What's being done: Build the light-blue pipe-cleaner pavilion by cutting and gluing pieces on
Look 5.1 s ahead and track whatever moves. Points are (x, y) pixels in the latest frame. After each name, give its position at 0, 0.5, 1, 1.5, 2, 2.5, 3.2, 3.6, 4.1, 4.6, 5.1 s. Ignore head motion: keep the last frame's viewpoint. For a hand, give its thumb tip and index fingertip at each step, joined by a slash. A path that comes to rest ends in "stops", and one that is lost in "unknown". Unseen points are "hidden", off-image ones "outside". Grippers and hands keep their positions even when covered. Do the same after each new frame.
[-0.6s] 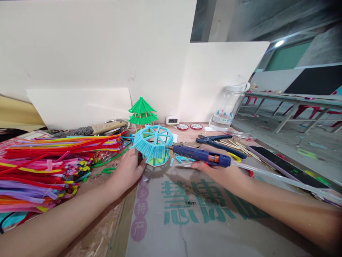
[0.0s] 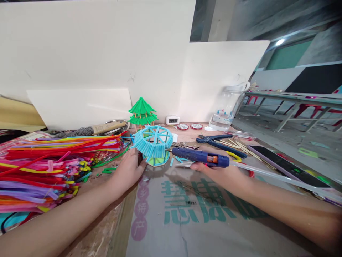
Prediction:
dark blue hot glue gun: (203, 156) (203, 157) (204, 156) (205, 154) (204, 155) (203, 155) (205, 155) (203, 157) (207, 147) (194, 124) (175, 123)
right hand: (188, 163)/(200, 165) (187, 164)/(200, 165) (188, 162)/(199, 163) (189, 160)/(196, 161) (189, 161)/(200, 163) (188, 162)/(200, 164) (191, 161)/(199, 161) (190, 162)/(195, 162) (195, 151)/(196, 159) (185, 128)/(186, 131) (171, 132)/(175, 130)

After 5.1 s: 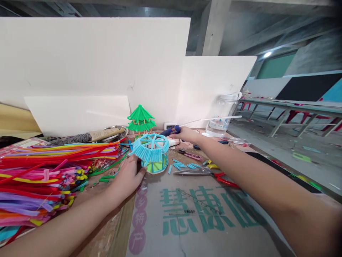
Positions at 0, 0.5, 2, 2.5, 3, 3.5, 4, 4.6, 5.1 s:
short light-blue pipe-cleaner piece: hidden hidden (175, 151) (170, 156) (168, 157) (167, 158) (166, 158) hidden hidden
left hand: (145, 166)/(146, 159) (146, 166)/(147, 158) (146, 167)/(146, 161) (147, 167)/(144, 167) stops
right hand: (170, 139)/(173, 137) (178, 145)/(178, 141) (175, 156)/(175, 157) (170, 159)/(174, 171) (166, 162)/(170, 174) (166, 162)/(169, 175) (168, 170)/(165, 152) (166, 168)/(165, 153) (168, 167)/(167, 153)

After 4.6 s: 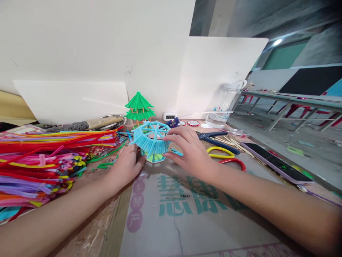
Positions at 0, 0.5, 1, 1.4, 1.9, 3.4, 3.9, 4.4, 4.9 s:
left hand: (145, 156)/(145, 153) (145, 156)/(144, 155) (145, 156)/(143, 157) (145, 156)/(145, 150) (145, 155)/(145, 149) (149, 157)/(142, 156) (142, 155)/(144, 158) (153, 158)/(144, 150) (152, 156)/(140, 152)
right hand: (164, 155)/(163, 140) (166, 154)/(165, 140) (165, 154)/(164, 141) (167, 161)/(159, 144) (175, 150)/(176, 150) (176, 155)/(178, 158) stops

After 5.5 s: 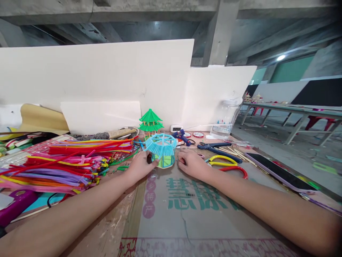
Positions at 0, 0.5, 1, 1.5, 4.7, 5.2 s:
dark blue hot glue gun: (180, 134) (180, 134) (180, 134) (180, 134) (203, 146) (204, 147)
right hand: (181, 162)/(184, 164) (181, 162)/(184, 164) (180, 161)/(183, 165) (192, 150)/(189, 151) (193, 152)/(195, 155) (195, 154)/(202, 161)

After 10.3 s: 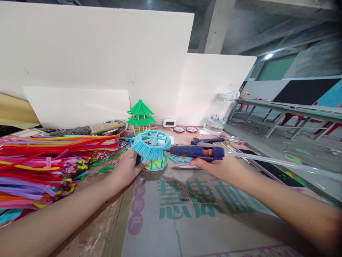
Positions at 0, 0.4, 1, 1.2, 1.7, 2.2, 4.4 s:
dark blue hot glue gun: (199, 152) (200, 152) (201, 151) (201, 151) (200, 152) (200, 152) (178, 110)
right hand: (188, 159)/(192, 158) (190, 158)/(193, 158) (189, 158)/(191, 158) (190, 159)/(193, 159) (189, 159)/(193, 159) (189, 159)/(193, 159) (176, 113)/(173, 117)

